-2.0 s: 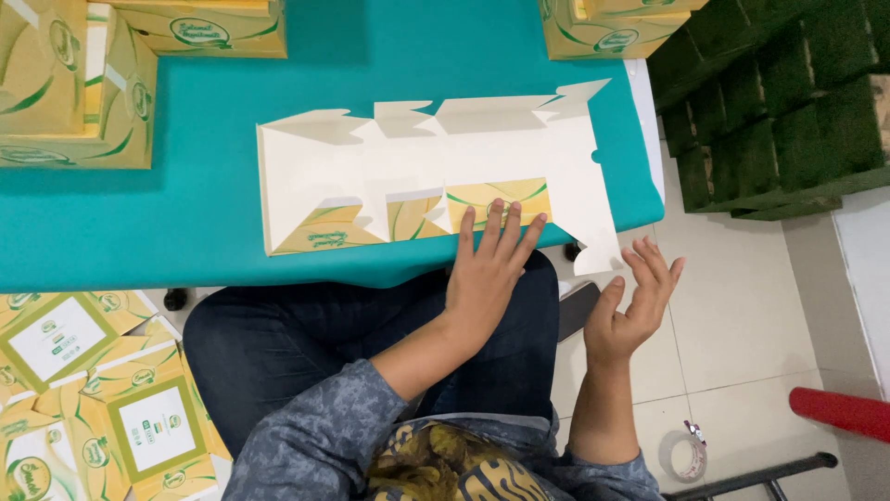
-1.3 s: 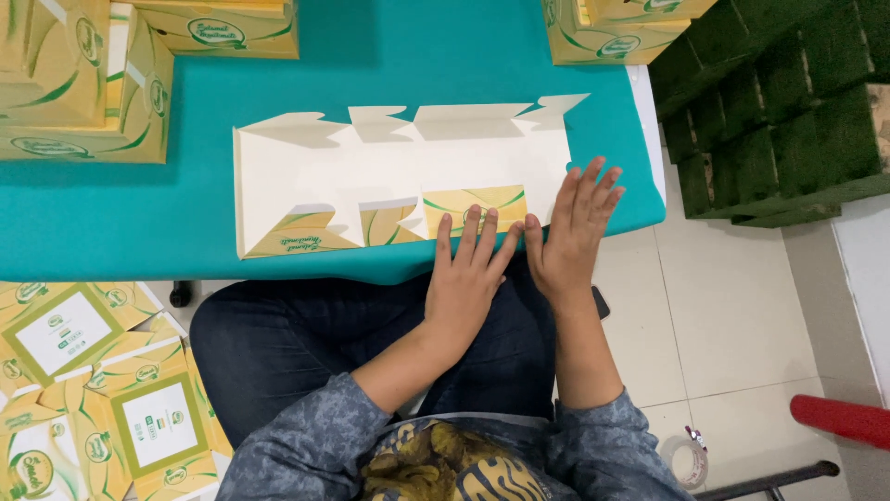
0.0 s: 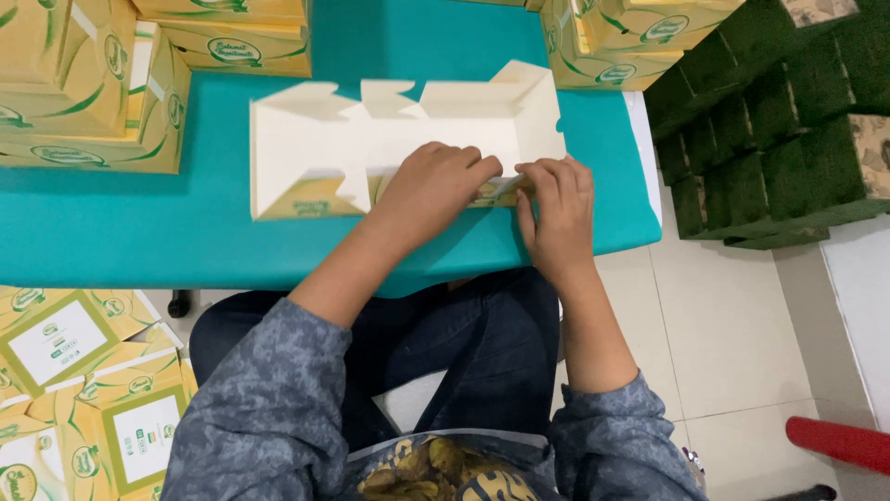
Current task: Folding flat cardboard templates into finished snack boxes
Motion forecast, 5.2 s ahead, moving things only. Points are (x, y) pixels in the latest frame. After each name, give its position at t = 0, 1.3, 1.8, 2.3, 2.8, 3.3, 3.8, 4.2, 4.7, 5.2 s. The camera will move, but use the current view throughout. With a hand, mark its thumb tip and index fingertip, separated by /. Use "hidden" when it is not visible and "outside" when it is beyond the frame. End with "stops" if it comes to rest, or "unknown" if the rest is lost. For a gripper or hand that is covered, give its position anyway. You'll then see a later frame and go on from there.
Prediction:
yellow cardboard snack box: (406, 146) (415, 123) (418, 128) (441, 114) (458, 109) (498, 103) (481, 116) (463, 99) (455, 78) (449, 72)
left hand: (473, 190)/(494, 162) (487, 173)/(502, 138) (407, 194)/(375, 150) (443, 171)/(442, 160) (461, 159)/(467, 158) (498, 163)/(498, 165) (435, 151)/(436, 150) (421, 98)/(404, 67) (435, 117)/(437, 105) (436, 141)/(430, 128)
right hand: (517, 188)/(514, 165) (500, 166)/(499, 150) (493, 175)/(499, 153) (493, 177)/(498, 156) (492, 178)/(498, 159) (494, 175)/(503, 155) (577, 163)/(582, 121) (528, 194)/(515, 162) (459, 163)/(432, 134) (487, 113)/(487, 69)

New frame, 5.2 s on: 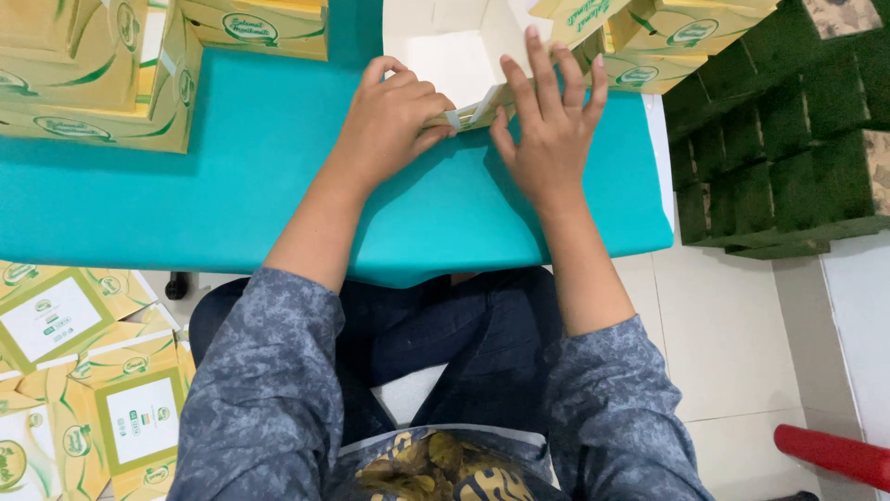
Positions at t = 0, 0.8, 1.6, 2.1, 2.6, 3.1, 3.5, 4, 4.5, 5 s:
yellow cardboard snack box: (466, 58) (468, 77) (467, 79) (469, 79) (467, 78) (446, 97) (469, 114) stops
left hand: (449, 130)/(444, 117) (447, 131)/(442, 125) (438, 112)/(434, 92) (454, 112)/(444, 111) (464, 122)/(454, 122) (369, 40)/outside (383, 50)/(398, 50) (405, 61)/(403, 35) (423, 78)/(401, 25) (404, 71)/(402, 34)
right hand: (503, 103)/(506, 57) (482, 122)/(488, 102) (480, 134)/(482, 109) (481, 132)/(483, 110) (481, 133)/(480, 112) (494, 129)/(484, 121) (584, 112)/(565, 96) (567, 81)/(546, 49) (541, 101)/(539, 48) (551, 99)/(546, 50)

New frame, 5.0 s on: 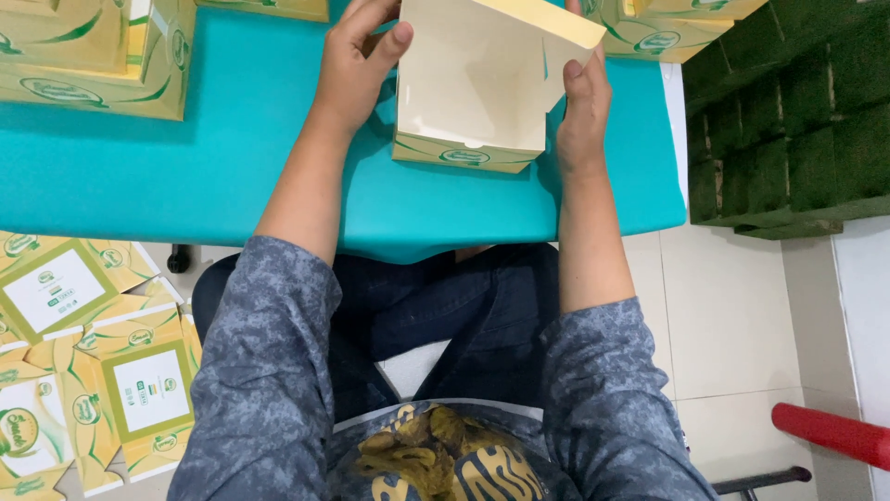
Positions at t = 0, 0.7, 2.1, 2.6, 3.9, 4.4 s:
yellow cardboard snack box: (476, 84) (479, 84) (483, 80) (485, 84) (475, 61) (483, 57)
left hand: (412, 32)/outside (422, 46)/outside (430, 45)/outside (432, 45)/outside (416, 77)/(417, 5) (434, 47)/(439, 12)
right hand: (568, 66)/(564, 13) (563, 63)/(573, 16) (602, 58)/(585, 17) (607, 61)/(587, 21) (531, 80)/(549, 30) (547, 80)/(539, 52)

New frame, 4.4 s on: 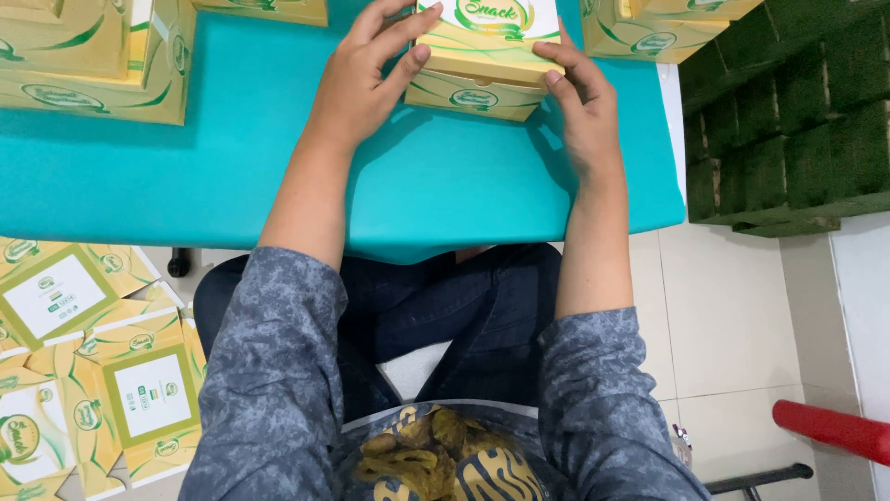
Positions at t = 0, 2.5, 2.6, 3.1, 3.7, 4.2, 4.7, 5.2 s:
flat yellow cardboard box template: (106, 409) (67, 416) (67, 414) (87, 415) (103, 409) stops
left hand: (434, 49)/(438, 14) (203, 371)/(128, 373) (212, 370)/(137, 371) (154, 404)/(93, 430) (123, 417)/(76, 469) (56, 429)/(69, 456) (113, 415)/(72, 469) (111, 444)/(89, 479)

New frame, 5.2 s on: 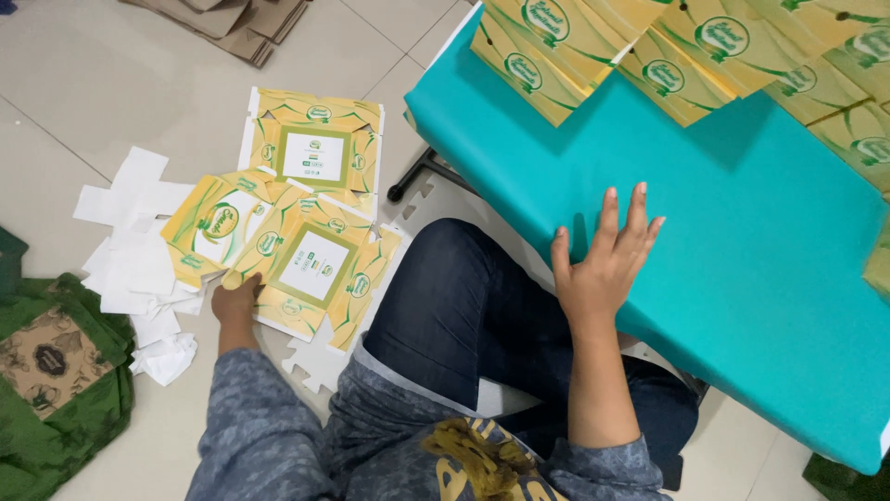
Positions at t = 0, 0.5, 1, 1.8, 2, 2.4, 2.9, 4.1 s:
flat yellow cardboard box template: (281, 246) (349, 217) (750, 291) (777, 261) (804, 234) (803, 224) (795, 228) (783, 226)
left hand: (258, 273)/(227, 285) (333, 282)/(327, 243) (833, 429)/(876, 364) (631, 325)/(673, 307) (674, 267)/(679, 247) (688, 296)/(726, 270) (694, 300)/(708, 255) (625, 224)/(621, 232)
right hand: (561, 226)/(609, 190) (508, 366)/(553, 270) (776, 407)/(791, 354) (745, 408)/(745, 367) (796, 357)/(832, 342) (696, 311)/(733, 270) (746, 346)/(801, 328) (646, 289)/(678, 245)

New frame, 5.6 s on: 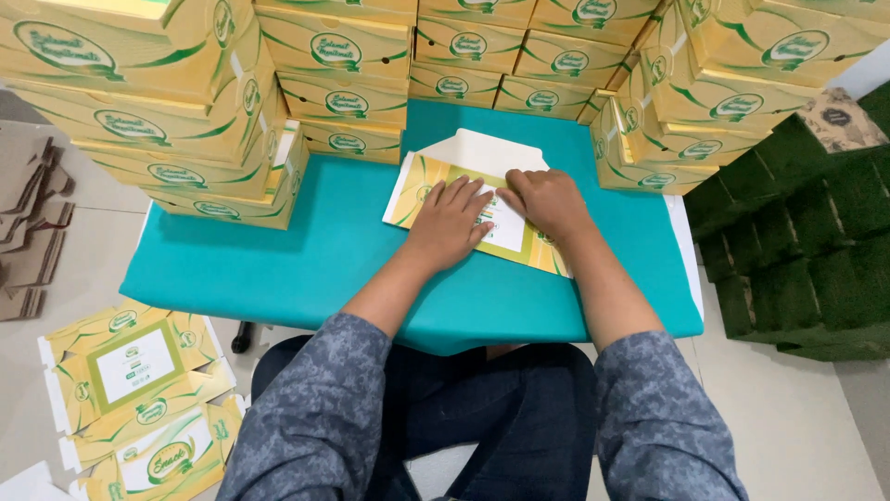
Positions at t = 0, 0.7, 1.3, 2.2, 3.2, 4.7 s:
flat yellow cardboard box template: (480, 206) (488, 200) (485, 200) (512, 199) (515, 211) (500, 215)
left hand: (492, 222)/(490, 194) (459, 231)/(455, 200) (440, 237)/(437, 203) (434, 236)/(400, 196) (445, 248)/(419, 187) (489, 338)/(484, 263)
right hand: (502, 187)/(515, 180) (529, 245)/(537, 215) (445, 247)/(450, 212) (577, 247)/(614, 216) (508, 265)/(527, 223) (472, 304)/(487, 266)

